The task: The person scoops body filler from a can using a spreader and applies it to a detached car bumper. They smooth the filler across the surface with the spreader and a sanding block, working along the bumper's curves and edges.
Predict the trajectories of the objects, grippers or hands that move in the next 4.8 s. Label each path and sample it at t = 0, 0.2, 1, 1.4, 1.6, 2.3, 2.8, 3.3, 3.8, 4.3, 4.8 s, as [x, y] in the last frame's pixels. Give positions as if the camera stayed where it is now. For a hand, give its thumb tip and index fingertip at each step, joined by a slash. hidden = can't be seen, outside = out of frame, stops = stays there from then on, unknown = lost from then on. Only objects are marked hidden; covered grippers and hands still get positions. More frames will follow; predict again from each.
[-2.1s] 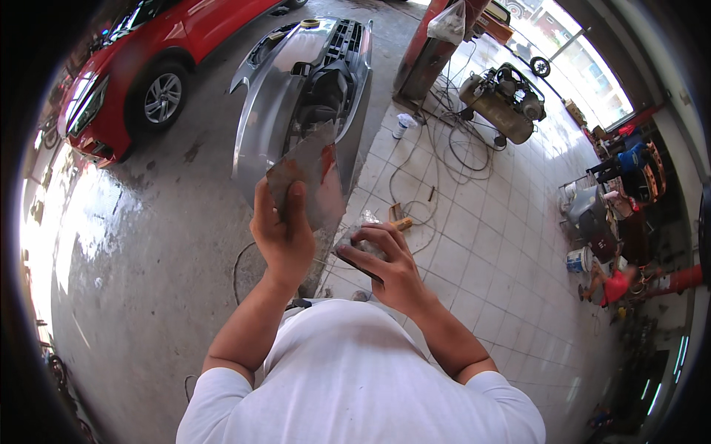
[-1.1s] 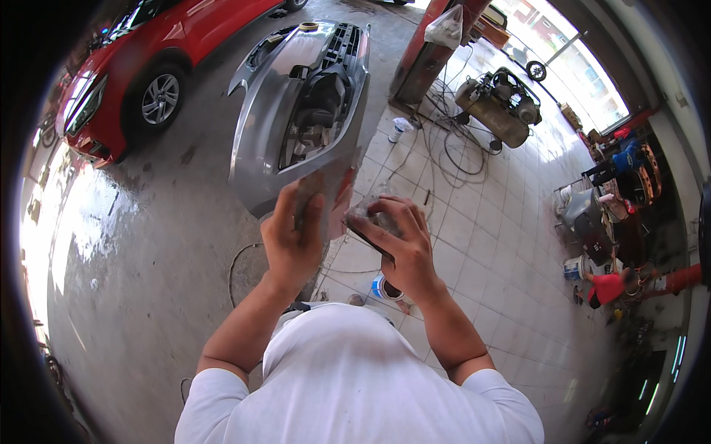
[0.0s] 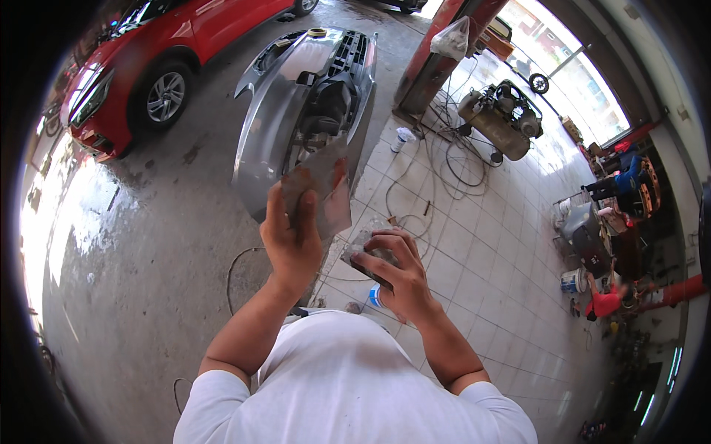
metal mixing plate with pink filler: [319, 191] [340, 209] [326, 193] [315, 175] [336, 209] [335, 186] [338, 187] [363, 202] [337, 221] [269, 198] [171, 212]
filler spreader blade: [368, 251] [380, 241] [375, 239] [369, 248] [387, 224] [390, 247] [375, 243] [379, 230] [388, 227] [321, 251] [221, 236]
left hand: [311, 198]/[301, 180] [314, 191]/[313, 179] [320, 198]/[315, 180] [304, 186]/[297, 170] [313, 194]/[310, 181] [319, 177]/[317, 167] [333, 190]/[324, 174] [346, 203]/[344, 186] [321, 208]/[316, 192] [254, 213]/[245, 196] [160, 221]/[154, 213]
right hand: [375, 277]/[351, 259] [373, 264]/[368, 243] [388, 258]/[357, 238] [365, 271]/[359, 255] [395, 245]/[376, 221] [377, 258]/[374, 238] [383, 266]/[355, 248] [383, 256]/[362, 232] [398, 250]/[378, 225] [332, 274]/[297, 260] [245, 257]/[204, 250]

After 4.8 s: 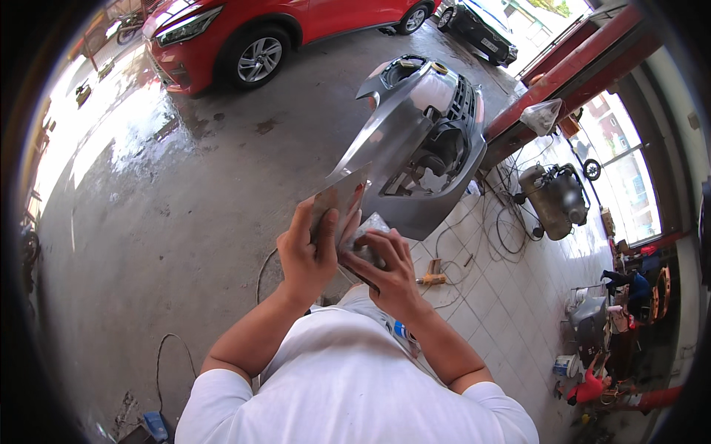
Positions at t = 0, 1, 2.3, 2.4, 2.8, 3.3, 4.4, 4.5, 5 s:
metal mixing plate with pink filler: [341, 208] [229, 91] [232, 47] [233, 50] [230, 48] [237, 26] outside outside [319, 3]
filler spreader blade: [364, 246] [258, 98] [244, 79] [246, 96] [253, 57] [233, 44] [303, 13] [303, 10] [320, 15]
left hand: [319, 210]/[314, 197] [215, 83]/[210, 85] [225, 45]/[229, 44] [226, 47]/[230, 45] [229, 45]/[232, 41] [232, 23]/[236, 22] outside outside outside
right hand: [376, 272]/[348, 255] [262, 123]/[254, 94] [250, 74]/[234, 76] [250, 85]/[242, 87] [250, 68]/[250, 52] [224, 57]/[224, 37] [296, 19]/[299, 7] [294, 17]/[298, 3] [310, 19]/[315, 10]

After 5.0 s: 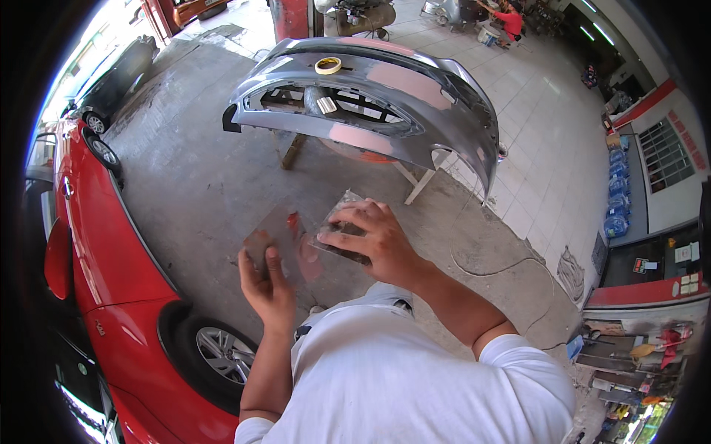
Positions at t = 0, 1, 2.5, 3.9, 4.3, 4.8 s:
metal mixing plate with pink filler: [282, 244] [301, 199] [279, 227] [353, 60] [362, 66] [377, 63]
filler spreader blade: [341, 228] [365, 237] [347, 217] [381, 109] stops
left hand: [267, 252]/[257, 241] [293, 206]/[281, 193] [254, 222]/[254, 212] [346, 49]/[348, 49] [356, 56]/[358, 59] [373, 55]/[374, 58]
right hand: [348, 252]/[321, 245] [377, 250]/[350, 248] [362, 241]/[333, 223] [373, 113]/[383, 104] stops

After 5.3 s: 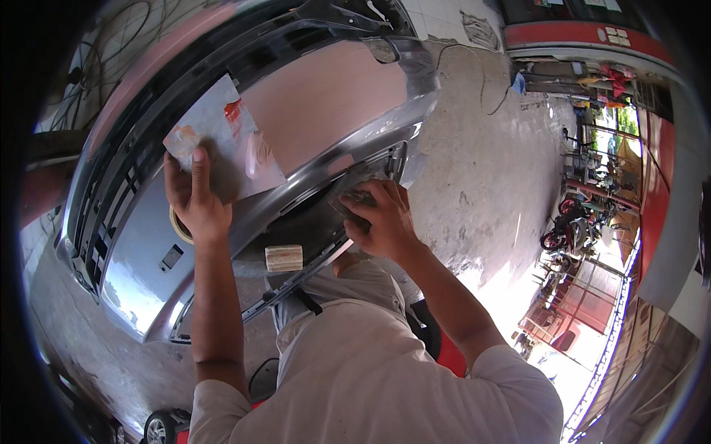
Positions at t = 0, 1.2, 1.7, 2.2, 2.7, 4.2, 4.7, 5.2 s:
filler spreader blade: [353, 195] [355, 194] [351, 199] [347, 178] [351, 188] [353, 200] [345, 180] [363, 193]
left hand: [195, 150]/[188, 131] [192, 156]/[186, 135] [191, 158]/[186, 138] [191, 160]/[186, 140] [189, 157]/[186, 137] [184, 158]/[183, 141] stops
right hand: [350, 218]/[344, 193] [340, 215]/[341, 188] [340, 218]/[342, 191] [345, 199]/[339, 175] [346, 211]/[341, 186] [353, 216]/[352, 186] [343, 199]/[337, 172] [360, 212]/[355, 185]

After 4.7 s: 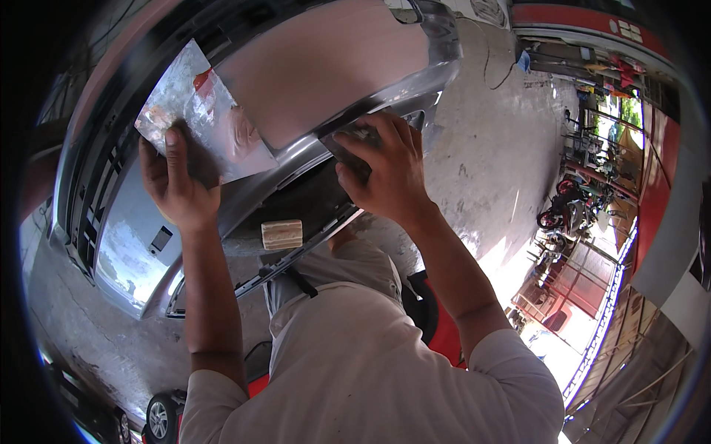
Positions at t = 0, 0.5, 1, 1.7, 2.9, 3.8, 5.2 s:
metal mixing plate with pink filler: [203, 115] [205, 116] [201, 116] [270, 160] [198, 232] [221, 205] [252, 310]
filler spreader blade: [347, 148] [366, 162] [346, 147] [400, 253] [390, 203] hidden [419, 289]
left hand: [168, 135]/[167, 115] [169, 133]/[168, 114] [164, 134]/[167, 114] [221, 185]/[202, 142] [173, 248]/[172, 218] [219, 236]/[203, 201] [236, 358]/[201, 333]
right hand: [345, 168]/[339, 140] [362, 183]/[358, 153] [341, 167]/[337, 139] [388, 309]/[394, 243] [383, 221]/[384, 180] [479, 357]/[508, 361] [404, 303]/[405, 296]

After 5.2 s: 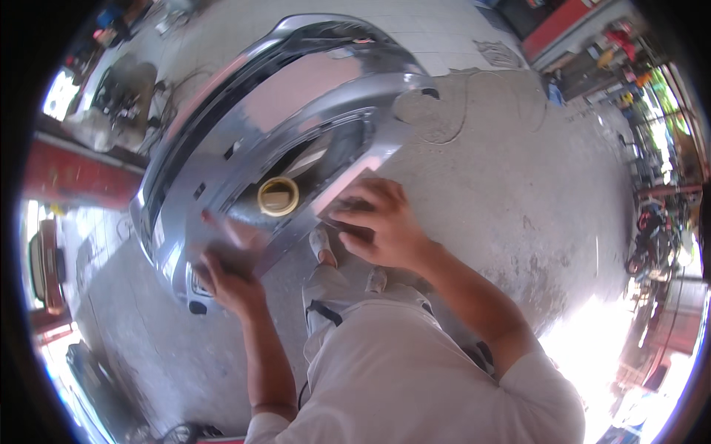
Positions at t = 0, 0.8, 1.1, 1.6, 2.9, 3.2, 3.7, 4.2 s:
metal mixing plate with pink filler: [228, 242] [199, 161] [196, 184] [207, 185] [207, 184] [223, 182] [320, 211] [362, 275]
filler spreader blade: [349, 216] [302, 163] [311, 141] [321, 148] [301, 141] [313, 159] [379, 218] [428, 323]
left hand: [198, 257]/[191, 249] [187, 172]/[173, 170] [178, 188]/[176, 192] [189, 189]/[187, 192] [190, 188]/[189, 188] [205, 188]/[203, 184] [307, 210]/[301, 193] [348, 288]/[329, 270]
right hand: [339, 235]/[329, 217] [301, 180]/[292, 165] [311, 155]/[305, 139] [316, 162]/[311, 146] [302, 157]/[297, 143] [308, 177]/[304, 156] [368, 245]/[360, 222] [423, 349]/[419, 335]

